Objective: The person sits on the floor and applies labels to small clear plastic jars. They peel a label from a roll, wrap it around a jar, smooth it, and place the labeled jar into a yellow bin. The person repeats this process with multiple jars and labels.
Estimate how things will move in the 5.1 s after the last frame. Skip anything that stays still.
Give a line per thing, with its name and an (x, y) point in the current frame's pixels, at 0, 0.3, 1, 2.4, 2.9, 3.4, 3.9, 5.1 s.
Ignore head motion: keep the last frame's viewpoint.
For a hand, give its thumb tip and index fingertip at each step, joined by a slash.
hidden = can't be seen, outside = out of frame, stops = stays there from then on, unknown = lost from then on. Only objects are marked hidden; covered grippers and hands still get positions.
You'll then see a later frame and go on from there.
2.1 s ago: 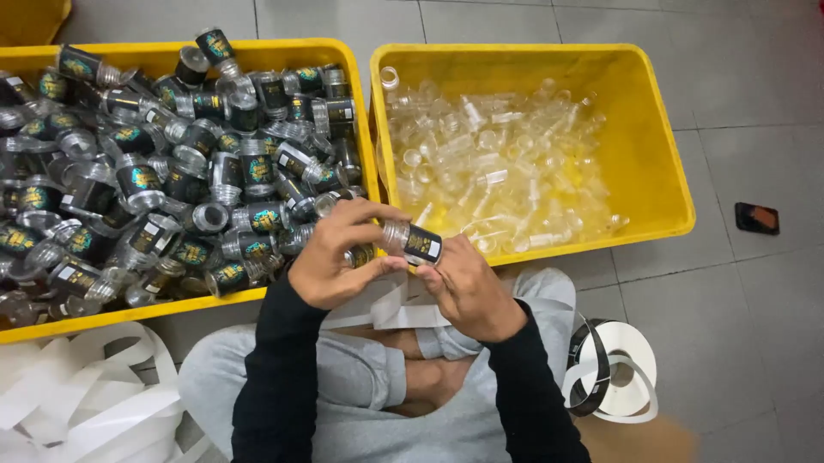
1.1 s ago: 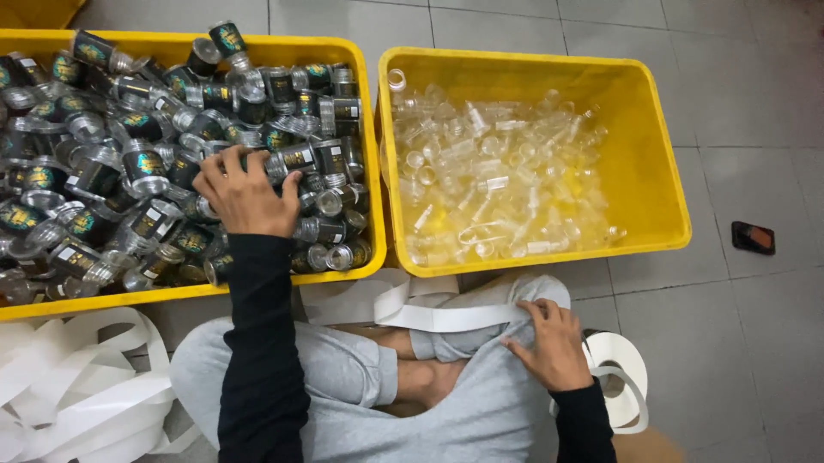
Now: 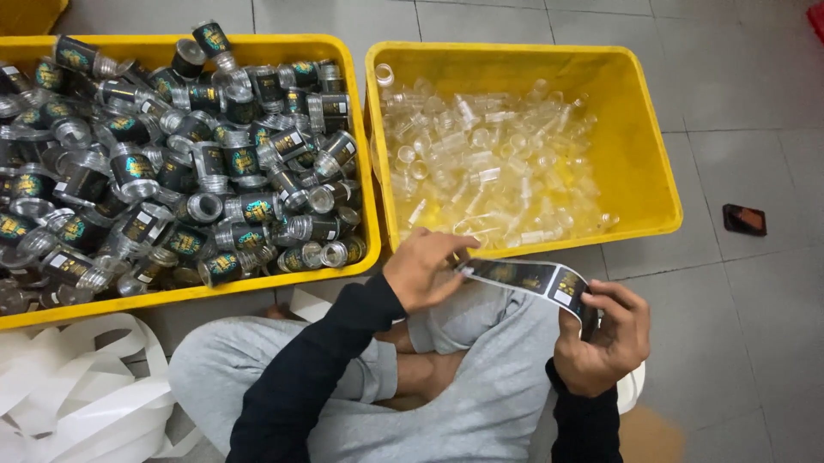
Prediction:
strip of black labels on a roll: (530, 278) (498, 258) (471, 250) (435, 253) (459, 268) (474, 284) stops
black sticker label: hidden hidden (537, 292) (438, 252) (448, 253) (466, 272) (464, 272) (462, 258)
left hand: (458, 275)/(476, 245) (428, 233)/(424, 217) (411, 225)/(399, 211) (370, 208)/(362, 204) (462, 319)/(451, 277) (459, 305)/(457, 282) (460, 305)/(467, 286) (442, 282)/(447, 256)
right hand: (562, 302)/(587, 298) (537, 290)/(565, 287) (529, 293)/(540, 275) (479, 292)/(482, 291) (480, 302)/(483, 290) (487, 306)/(481, 290) (477, 285)/(477, 288) (455, 276)/(467, 284)

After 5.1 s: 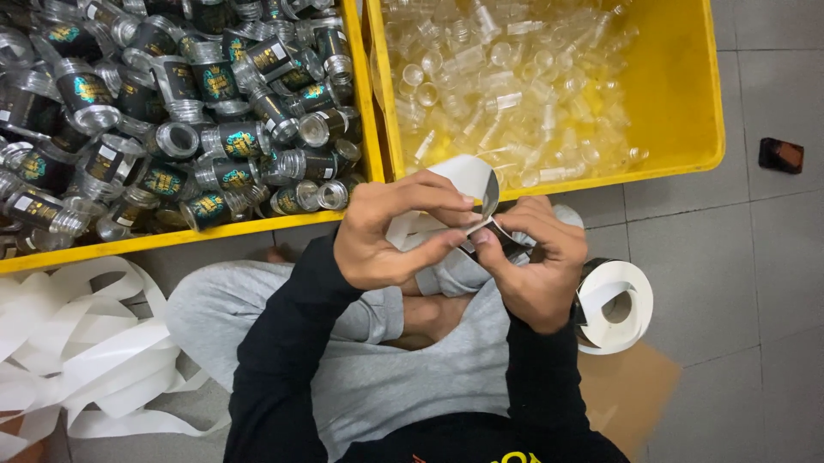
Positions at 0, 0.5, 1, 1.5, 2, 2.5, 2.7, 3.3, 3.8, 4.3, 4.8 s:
strip of black labels on a roll: (500, 235) (494, 229) (477, 220) (471, 219) (462, 217) (443, 187) stops
black sticker label: (484, 206) (435, 221) (421, 217) (411, 219) (450, 248) (456, 212) (459, 210) (451, 242) (454, 221) (328, 187) (167, 214)
left hand: (459, 236)/(468, 206) (412, 214)/(419, 187) (390, 211)/(393, 183) (379, 209)/(376, 181) (372, 203)/(368, 188) (417, 214)/(418, 196) (427, 215)/(436, 198) (443, 282)/(450, 175) (437, 251)/(445, 187) (326, 229)/(293, 141) (186, 266)/(107, 148)
right hand: (473, 226)/(485, 234) (464, 212)/(471, 219) (452, 207)/(458, 212) (447, 208)/(452, 212) (446, 226)/(463, 204) (458, 279)/(521, 162) (452, 264)/(508, 180) (454, 268)/(479, 219) (431, 255)/(453, 209) (392, 64)/(396, 41) (385, 4)/outside

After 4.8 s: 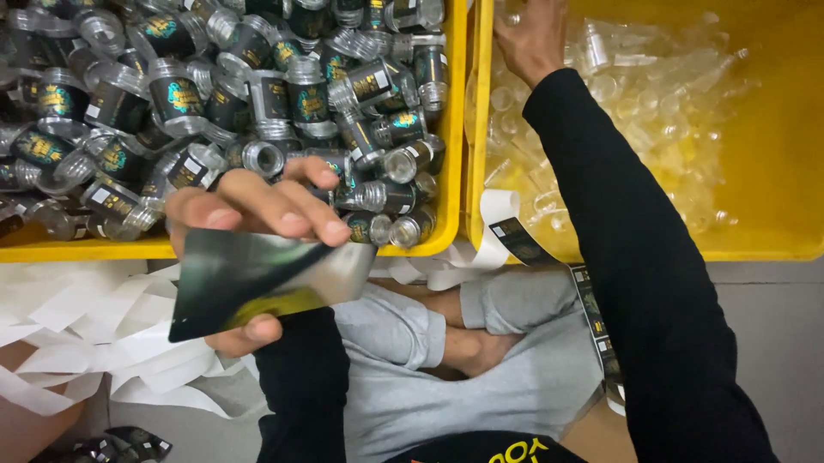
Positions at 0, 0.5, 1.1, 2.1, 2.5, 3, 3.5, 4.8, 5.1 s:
black sticker label: (270, 280) (295, 259) hidden (508, 315) (498, 287) (511, 343) (495, 306) (508, 342) (517, 359)
clear plastic jar: (511, 15) outside (589, 171) (541, 274) (590, 257) (569, 260) (591, 278) (578, 278) (571, 270)
left hand: (276, 327)/(227, 219) (297, 309)/(245, 207) (458, 317)/(457, 255) (480, 340)/(499, 301) (492, 313)/(505, 269) (481, 358)/(513, 335) (475, 326)/(494, 299) (479, 350)/(506, 333) (484, 361)/(510, 347)
right hand: (485, 7)/outside outside (548, 196)/(601, 107) (526, 327)/(558, 225) (568, 306)/(618, 201) (549, 310)/(611, 206) (572, 328)/(637, 232) (546, 316)/(625, 240) (537, 307)/(598, 220)

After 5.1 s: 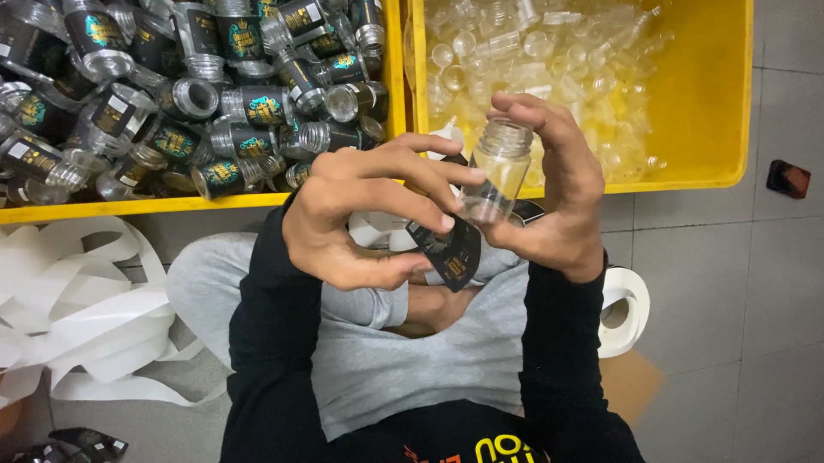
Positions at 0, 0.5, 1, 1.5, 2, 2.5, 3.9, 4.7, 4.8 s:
black sticker label: (447, 250) (428, 234) (437, 249) (441, 254) (430, 241) (425, 242) (432, 199) (440, 201) (441, 201)
left hand: (420, 262)/(437, 232) (407, 249)/(418, 218) (411, 263)/(432, 221) (421, 271)/(436, 224) (408, 258)/(425, 211) (406, 264)/(419, 215) (421, 222)/(446, 189) (426, 219)/(456, 191) (427, 220)/(457, 191)
right hand: (472, 220)/(509, 112) (470, 214)/(510, 109) (449, 211)/(491, 113) (470, 217)/(524, 123) (463, 210)/(508, 101) (467, 227)/(491, 123) (497, 241)/(506, 121) stops

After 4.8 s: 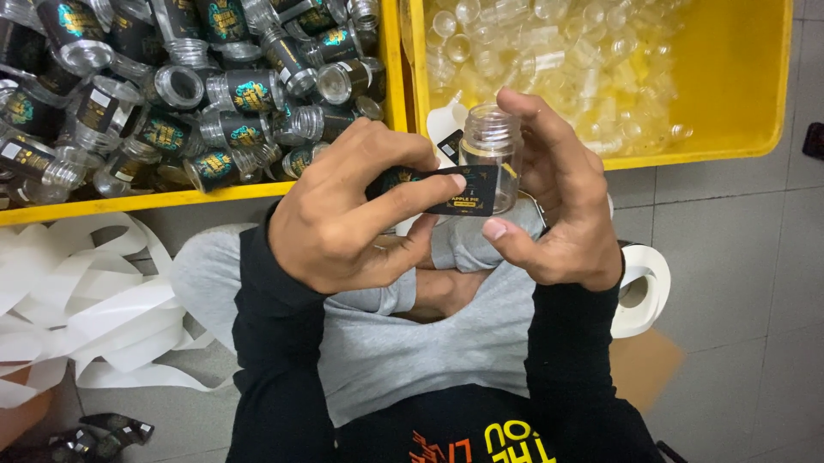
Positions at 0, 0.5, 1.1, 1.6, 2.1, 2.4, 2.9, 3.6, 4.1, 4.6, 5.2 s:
black sticker label: (438, 190) (438, 190) (440, 190) (444, 186) (455, 187) (466, 190) (469, 180) (462, 166) (464, 114) (457, 126) (455, 164)
clear plastic jar: (491, 158) (491, 159) (492, 159) (497, 156) (504, 165) (513, 170) (524, 174) (504, 170) (521, 109) (505, 125) (474, 155)
left hand: (424, 210)/(454, 181) (424, 209)/(454, 182) (425, 208)/(454, 181) (452, 237)/(460, 170) (428, 197)/(449, 93) (417, 188)/(451, 110) (417, 163)/(408, 148) (421, 145)/(395, 135) (411, 116)/(388, 111) (407, 111)/(380, 109) (438, 127)/(411, 125)
right hand: (497, 228)/(510, 99) (495, 226)/(508, 102) (493, 221)/(512, 104) (498, 213)/(518, 98) (512, 228)/(530, 109) (520, 232)/(547, 111) (526, 233)/(562, 119) (509, 220)/(536, 103) (506, 153)/(554, 56) (495, 168)/(547, 74) (472, 203)/(506, 110)

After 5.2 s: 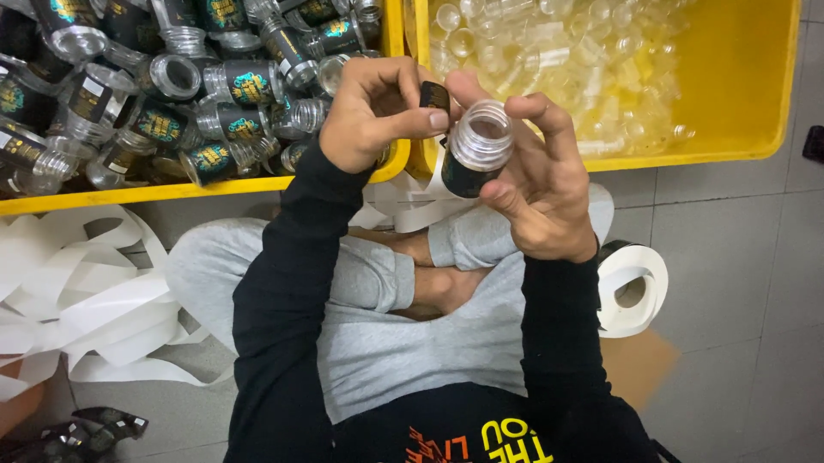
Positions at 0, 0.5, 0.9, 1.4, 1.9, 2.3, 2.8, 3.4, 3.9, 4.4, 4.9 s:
black sticker label: (457, 161) (463, 144) (466, 109) (472, 107) (482, 132) (483, 132) (490, 145) (485, 186) (490, 200) (515, 202) (525, 206)
clear plastic jar: (476, 150) (482, 131) (488, 92) (499, 91) (508, 113) (504, 111) (514, 123) (490, 162) (486, 184) (504, 193) (513, 198)
left hand: (441, 124)/(414, 121) (455, 117)/(428, 118) (443, 95)/(413, 103) (443, 100)/(416, 109) (454, 124)/(428, 126) (459, 130)/(427, 130) (478, 148)/(449, 134) (481, 212)/(488, 96) (496, 195)/(462, 148) (498, 212)/(481, 181) (475, 218)/(483, 189)
right hand: (474, 199)/(509, 106) (476, 172)/(492, 80) (503, 126)/(542, 69) (503, 128)/(581, 54) (517, 152)/(591, 88) (511, 141)/(566, 80) (512, 158)/(569, 70) (523, 161)/(522, 83) (516, 173)/(486, 135) (527, 171)/(492, 147) (533, 170)/(498, 130)

